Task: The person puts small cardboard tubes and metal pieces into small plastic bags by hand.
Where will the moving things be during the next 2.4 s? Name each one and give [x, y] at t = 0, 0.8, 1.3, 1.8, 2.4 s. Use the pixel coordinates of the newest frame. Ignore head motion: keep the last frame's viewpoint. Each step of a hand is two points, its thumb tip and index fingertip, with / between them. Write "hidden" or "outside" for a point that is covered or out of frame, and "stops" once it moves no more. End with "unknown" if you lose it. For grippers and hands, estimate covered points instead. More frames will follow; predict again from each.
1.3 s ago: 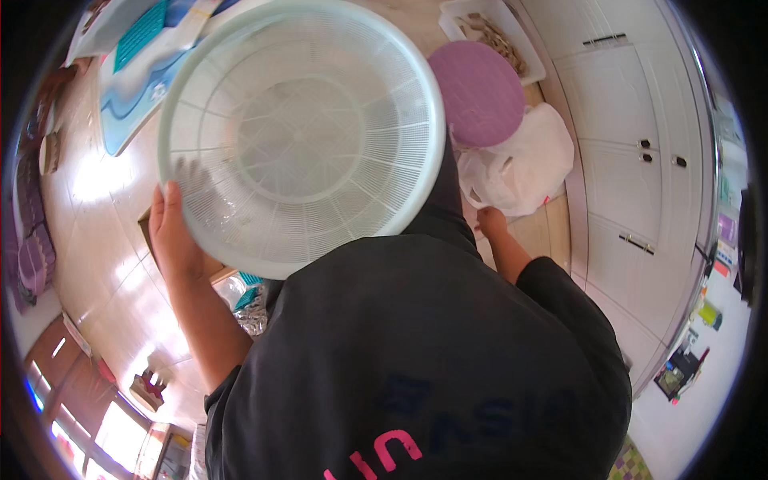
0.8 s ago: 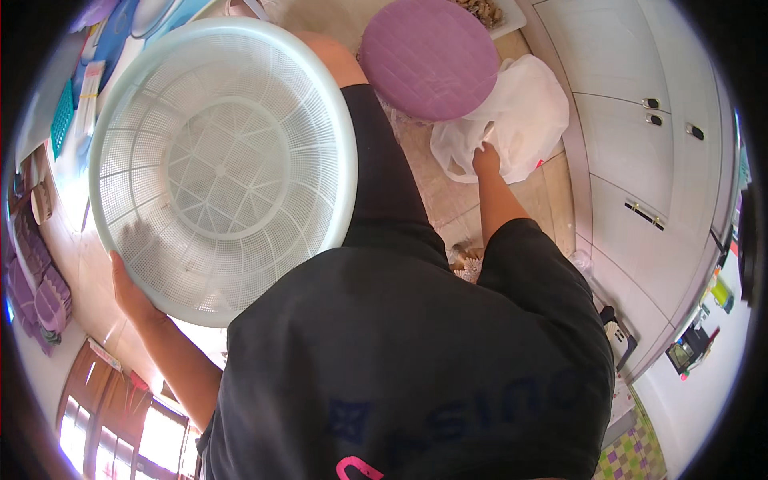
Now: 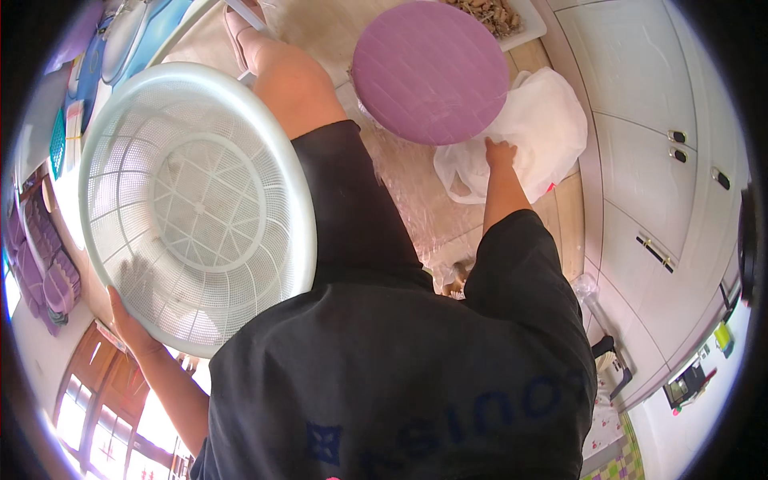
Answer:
pale green plastic colander: [200, 208] [204, 201] [207, 195] [209, 192] [212, 192]
clear plastic bag: hidden hidden hidden [521, 162] [580, 60]
left hand: [112, 284]/[127, 262] [111, 283]/[128, 260] [113, 277]/[129, 254] [115, 276]/[131, 252] [122, 268]/[131, 247]
right hand: [492, 141]/[503, 144] [513, 161]/[520, 158] [526, 163]/[533, 163] [553, 154]/[552, 155] [696, 194]/[697, 179]

